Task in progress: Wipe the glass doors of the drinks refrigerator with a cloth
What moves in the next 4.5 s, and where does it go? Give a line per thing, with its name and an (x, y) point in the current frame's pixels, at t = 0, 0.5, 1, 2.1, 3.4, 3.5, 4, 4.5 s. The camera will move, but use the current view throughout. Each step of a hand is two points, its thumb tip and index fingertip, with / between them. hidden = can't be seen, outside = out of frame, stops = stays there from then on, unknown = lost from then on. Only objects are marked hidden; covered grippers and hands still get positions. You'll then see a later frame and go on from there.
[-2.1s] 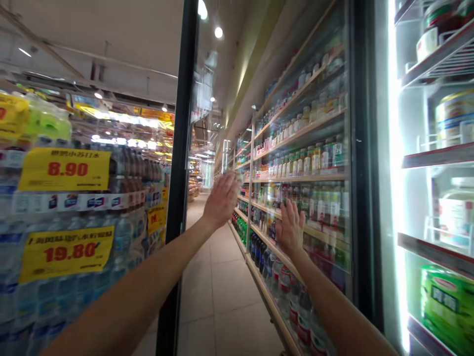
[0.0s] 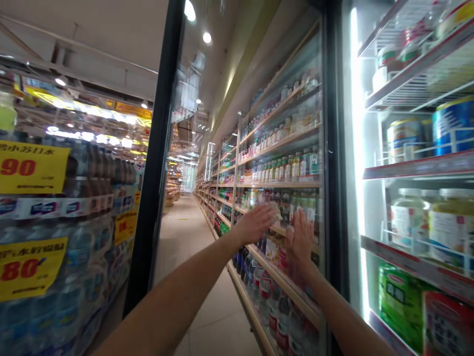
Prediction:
small whitish cloth: (273, 211) (254, 202) (286, 203) (272, 211) (276, 228) (292, 224) (308, 229) (279, 227)
left hand: (267, 226)/(277, 218) (241, 221)/(239, 195) (225, 219)/(224, 196) (225, 219)/(223, 197) (224, 225)/(223, 203) (223, 226)/(223, 203) stops
right hand: (290, 229)/(296, 211) (250, 216)/(249, 199) (277, 211)/(279, 197) (273, 226)/(268, 211) (279, 238)/(274, 222) (282, 235)/(281, 218) (294, 236)/(298, 219) (278, 243)/(273, 226)

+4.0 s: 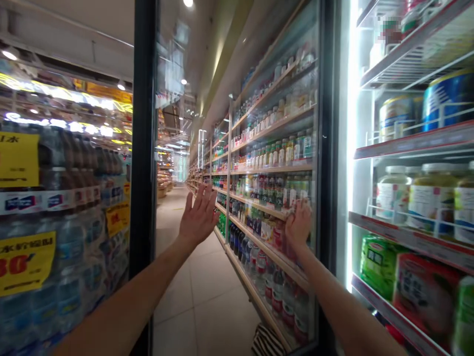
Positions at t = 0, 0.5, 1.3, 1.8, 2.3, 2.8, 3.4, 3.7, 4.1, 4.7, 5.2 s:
small whitish cloth: (300, 209) (274, 209) (295, 214) (277, 217) (278, 212) (285, 191) (251, 182) (255, 177) (258, 174) (243, 179) (259, 192)
left hand: (219, 212)/(218, 190) (219, 214)/(218, 191) (218, 227)/(218, 206) (218, 227)/(218, 206) (218, 227)/(218, 207) (218, 227)/(217, 207) (198, 197)/(195, 178) (195, 198)/(194, 179) (196, 198)/(194, 178) (196, 198)/(194, 178) (197, 203)/(194, 182)
right hand: (288, 216)/(291, 200) (272, 224)/(268, 209) (282, 226)/(285, 210) (278, 229)/(274, 214) (277, 222)/(274, 207) (275, 205)/(274, 189) (259, 199)/(251, 185) (255, 192)/(250, 177) (251, 188)/(247, 174) (242, 193)/(235, 180) (251, 208)/(246, 194)

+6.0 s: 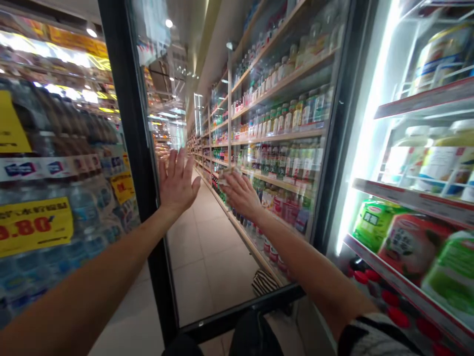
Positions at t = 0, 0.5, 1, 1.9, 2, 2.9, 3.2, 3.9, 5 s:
small whitish cloth: (228, 179) (255, 173) (259, 182) (263, 206) (269, 201) (227, 204) (259, 201) (278, 194) (277, 197)
left hand: (201, 180)/(195, 156) (200, 189)/(195, 167) (200, 192)/(195, 170) (200, 202)/(196, 181) (200, 203)/(196, 183) (199, 219)/(197, 200) (198, 222)/(198, 203) stops
right hand: (236, 190)/(229, 179) (247, 187)/(243, 173) (250, 199)/(248, 183) (256, 218)/(250, 207) (259, 215)/(256, 202) (232, 215)/(224, 206) (252, 215)/(246, 204) (273, 204)/(272, 189) (278, 208)/(273, 195)

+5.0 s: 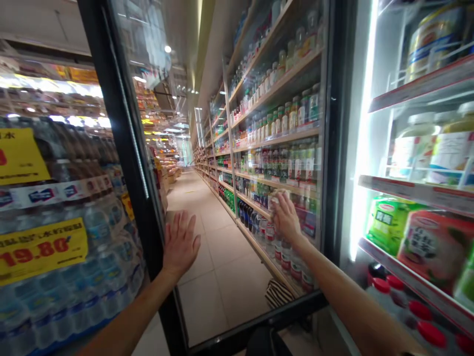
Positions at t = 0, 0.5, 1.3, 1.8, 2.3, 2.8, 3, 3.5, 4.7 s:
small whitish cloth: (278, 201) (267, 213) (185, 247) (198, 247) (245, 232) (278, 209) (263, 212) (287, 199) (287, 185)
left hand: (197, 234)/(195, 216) (198, 235)/(197, 216) (155, 288)/(156, 262) (179, 283)/(180, 255) (206, 264)/(205, 240) (231, 230)/(232, 212) (231, 229)/(232, 212) (230, 229)/(230, 212) (208, 206)/(207, 187)
right hand: (279, 213)/(273, 199) (262, 226)/(255, 215) (188, 261)/(177, 257) (201, 269)/(191, 265) (248, 242)/(241, 232) (271, 223)/(265, 209) (263, 225)/(257, 214) (284, 206)/(283, 194) (274, 197)/(273, 183)

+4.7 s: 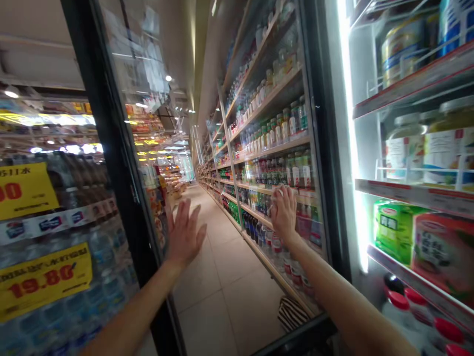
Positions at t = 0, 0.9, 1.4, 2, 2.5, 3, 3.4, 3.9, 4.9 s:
small whitish cloth: (281, 196) (229, 193) (215, 184) (180, 180) (202, 175) (222, 213) (202, 213) (170, 200) (214, 191)
left hand: (203, 225)/(201, 206) (223, 211)/(224, 192) (219, 195)/(222, 179) (197, 187)/(191, 170) (219, 192)/(219, 176) (217, 219)/(226, 207) (200, 224)/(208, 210) (186, 221)/(187, 203) (220, 214)/(226, 198)
right hand: (270, 210)/(268, 196) (231, 206)/(234, 185) (255, 202)/(263, 183) (257, 199)/(260, 183) stops

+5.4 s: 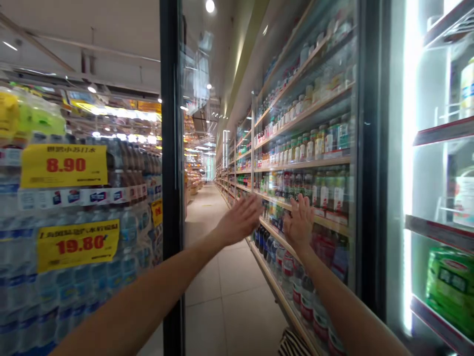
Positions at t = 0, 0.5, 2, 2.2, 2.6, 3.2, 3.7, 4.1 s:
small whitish cloth: (255, 206) (269, 225) (226, 229) (224, 207) (241, 205) (244, 188) (252, 201) (242, 198)
left hand: (257, 226)/(265, 213) (267, 230)/(274, 220) (224, 237)/(234, 227) (225, 228)/(234, 217) (241, 220)/(249, 210) (247, 212)/(254, 198) (251, 212)/(258, 196) (245, 216)/(242, 190)
right hand: (286, 215)/(291, 198) (288, 215)/(291, 198) (287, 216)/(291, 199) (287, 216)/(291, 199) (288, 216)/(291, 199) (288, 216)/(291, 199) (289, 216)/(292, 199) (246, 220)/(239, 203)

